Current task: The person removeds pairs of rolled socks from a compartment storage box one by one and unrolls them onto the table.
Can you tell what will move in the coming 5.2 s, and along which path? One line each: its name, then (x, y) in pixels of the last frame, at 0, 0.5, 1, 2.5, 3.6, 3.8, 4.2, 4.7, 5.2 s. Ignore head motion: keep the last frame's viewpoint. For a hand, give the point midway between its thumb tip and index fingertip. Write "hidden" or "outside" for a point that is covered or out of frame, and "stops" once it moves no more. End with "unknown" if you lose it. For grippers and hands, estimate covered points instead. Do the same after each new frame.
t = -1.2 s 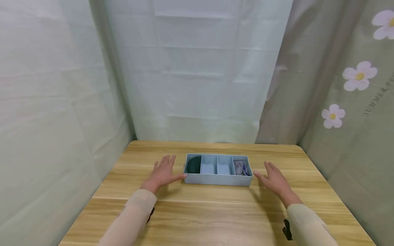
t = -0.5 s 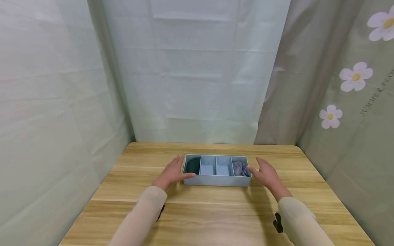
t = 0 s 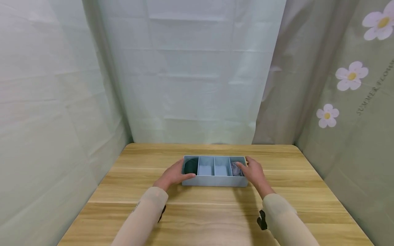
right hand: (236, 160) (232, 162) (230, 162) (230, 166) (230, 168) (230, 169) (230, 170) (231, 167) (232, 162)

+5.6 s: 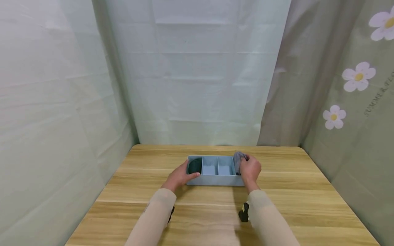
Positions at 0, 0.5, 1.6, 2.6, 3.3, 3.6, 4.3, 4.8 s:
gray socks with blue trim: (239, 161) (238, 158) (229, 154) (222, 161) (228, 170) (229, 173) (232, 187) (234, 194)
right hand: (237, 157) (238, 153) (228, 150) (227, 153) (226, 163) (228, 167) (233, 181) (231, 191)

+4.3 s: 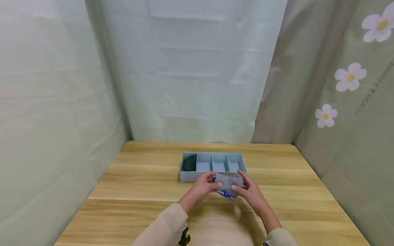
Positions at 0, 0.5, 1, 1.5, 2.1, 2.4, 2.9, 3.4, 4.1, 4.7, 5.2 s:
gray socks with blue trim: (227, 184) (229, 192) (229, 198) (229, 203) stops
left hand: (215, 181) (216, 187) (217, 194) (216, 201) (214, 206) (214, 206) (215, 206) (215, 204) (212, 199) (214, 206) (214, 208)
right hand: (228, 179) (226, 189) (226, 197) (227, 199) (224, 202) (224, 204) stops

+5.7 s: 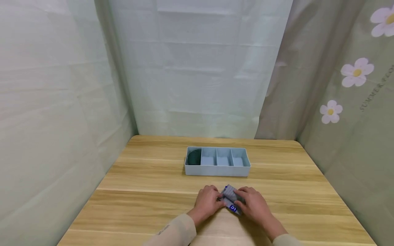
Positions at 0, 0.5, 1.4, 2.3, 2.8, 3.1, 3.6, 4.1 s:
gray socks with blue trim: (231, 198) (234, 199) (236, 198) (241, 200) (243, 198) stops
right hand: (228, 197) (231, 193) (234, 191) (242, 191) (250, 186) (251, 184) (253, 186) (253, 182)

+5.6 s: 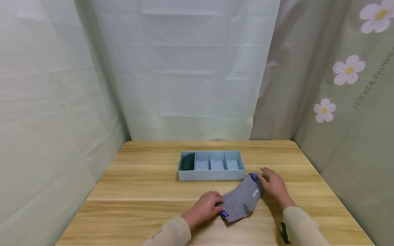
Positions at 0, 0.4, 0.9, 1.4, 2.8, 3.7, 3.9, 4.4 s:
left hand: (218, 207) (226, 208) (225, 212) (218, 210) (210, 199) (221, 199) (222, 200) (224, 201)
right hand: (254, 173) (248, 181) (245, 182) (246, 182) (253, 190) (245, 194) (246, 195) (250, 198)

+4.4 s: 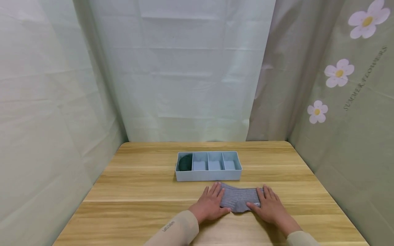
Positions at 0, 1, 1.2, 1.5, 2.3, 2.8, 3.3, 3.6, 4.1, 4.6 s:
gray socks with blue trim: (242, 199) (259, 199) (261, 199) (264, 198) (268, 190) (267, 190) (259, 186) (257, 188) stops
left hand: (221, 200) (228, 203) (229, 202) (229, 201) (227, 202) (226, 201) (227, 202) (228, 202) (231, 201) (236, 200)
right hand: (247, 197) (265, 197) (256, 195) (255, 197) (264, 186) (266, 196) (255, 191) (256, 188) (261, 184) (260, 184)

